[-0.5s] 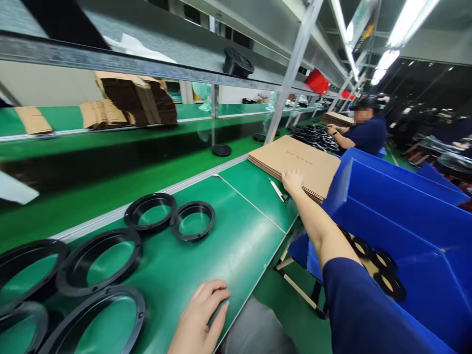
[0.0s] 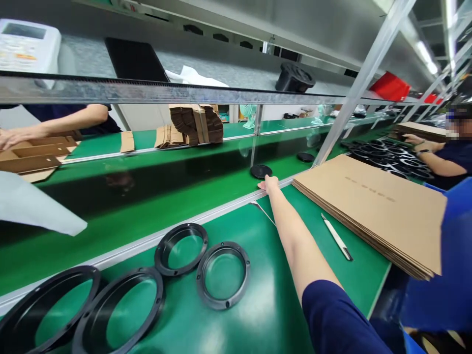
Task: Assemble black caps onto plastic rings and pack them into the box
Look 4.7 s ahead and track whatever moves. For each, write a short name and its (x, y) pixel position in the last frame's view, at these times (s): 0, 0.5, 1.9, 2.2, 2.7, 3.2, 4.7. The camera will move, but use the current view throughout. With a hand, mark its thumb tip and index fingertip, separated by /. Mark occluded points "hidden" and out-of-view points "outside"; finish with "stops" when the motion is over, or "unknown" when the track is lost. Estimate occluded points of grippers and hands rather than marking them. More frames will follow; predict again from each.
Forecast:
black round vented cap: (260, 171) (246, 177) outside outside outside outside outside
right hand: (261, 173)/(262, 176) (251, 180)/(259, 188) outside outside outside outside outside

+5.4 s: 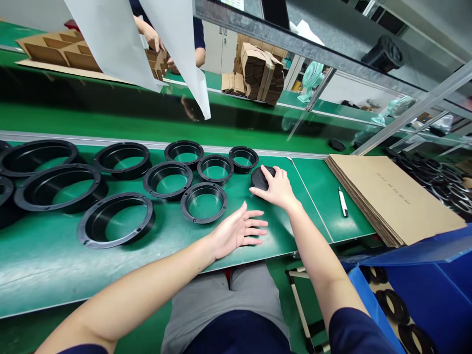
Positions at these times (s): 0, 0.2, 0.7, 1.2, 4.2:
black round vented cap: (263, 178) (264, 193) (271, 194) (270, 218) hidden
black plastic ring: (263, 185) (263, 198) (270, 200) (269, 223) hidden
left hand: (247, 203)/(264, 215) (249, 205)/(264, 221) (259, 211)/(253, 201) (258, 218)/(251, 214) unknown
right hand: (249, 193)/(261, 169) (262, 192)/(268, 172) (292, 181)/(285, 176) (286, 218)/(283, 207) (144, 307)/(139, 292)

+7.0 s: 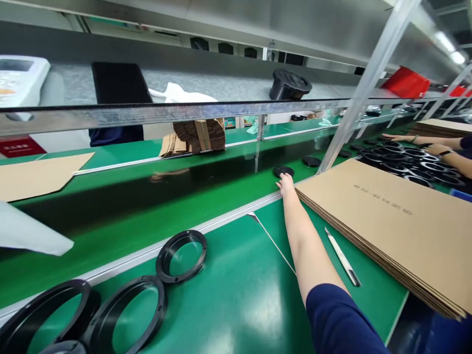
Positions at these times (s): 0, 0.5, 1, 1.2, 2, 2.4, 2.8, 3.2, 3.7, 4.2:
black round vented cap: (283, 172) (246, 182) outside hidden outside outside outside outside outside outside
right hand: (280, 168)/(280, 170) (248, 180)/(253, 185) unknown

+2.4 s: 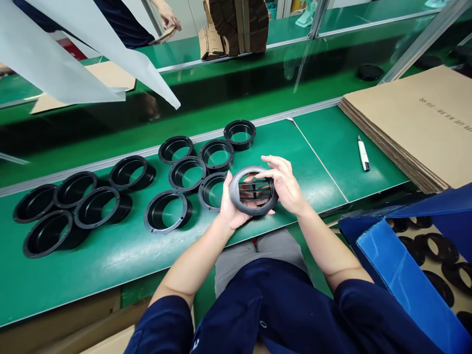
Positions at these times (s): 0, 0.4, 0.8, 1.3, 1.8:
black round vented cap: (254, 191) (253, 191) (252, 191) (262, 190) (233, 194)
black plastic ring: (215, 192) (215, 192) (215, 192) (221, 193) (238, 198)
left hand: (231, 172)/(259, 174) (231, 172)/(260, 173) (231, 173)/(258, 173) (226, 208)/(222, 203) (222, 222)/(215, 213)
right hand: (277, 179)/(253, 177) (280, 180)/(256, 178) (256, 224)/(249, 189) (257, 208)/(258, 174) (232, 216)/(227, 178)

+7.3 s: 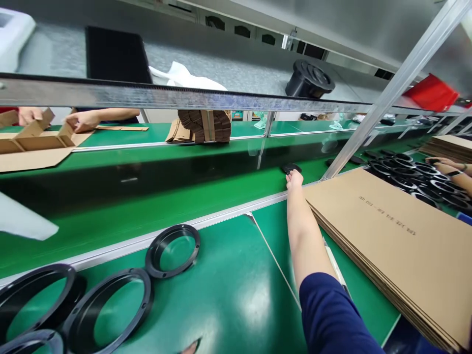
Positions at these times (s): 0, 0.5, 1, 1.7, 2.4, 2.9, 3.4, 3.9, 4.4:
black round vented cap: (291, 169) (290, 170) (256, 167) outside outside outside (151, 319) (183, 260) hidden
black plastic ring: (173, 251) (173, 251) (173, 251) (173, 251) (173, 251) (173, 251) (173, 251) (185, 266) hidden
right hand: (293, 165)/(293, 168) (289, 167)/(290, 168) (259, 168)/(258, 169) unknown

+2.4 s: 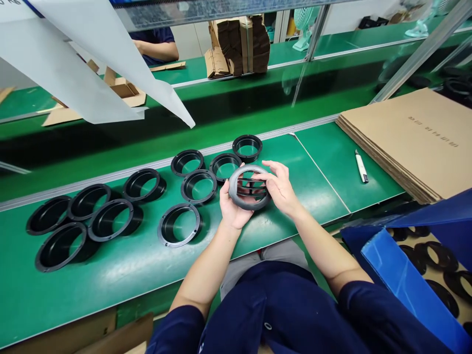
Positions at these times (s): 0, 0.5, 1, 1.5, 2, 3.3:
black round vented cap: (250, 187) (248, 185) (248, 160) (249, 151) hidden (266, 202)
black plastic ring: (247, 148) (247, 148) (247, 148) (249, 155) hidden (267, 209)
left hand: (230, 178)/(244, 166) (227, 177)/(243, 171) (231, 176)/(245, 169) (242, 179)/(258, 177) (246, 185)/(250, 189) (256, 200)/(252, 194)
right hand: (269, 181)/(254, 179) (264, 198)/(251, 178) (241, 178)/(240, 143) (244, 167)/(245, 143) (248, 156)/(250, 138) (280, 194)/(273, 183)

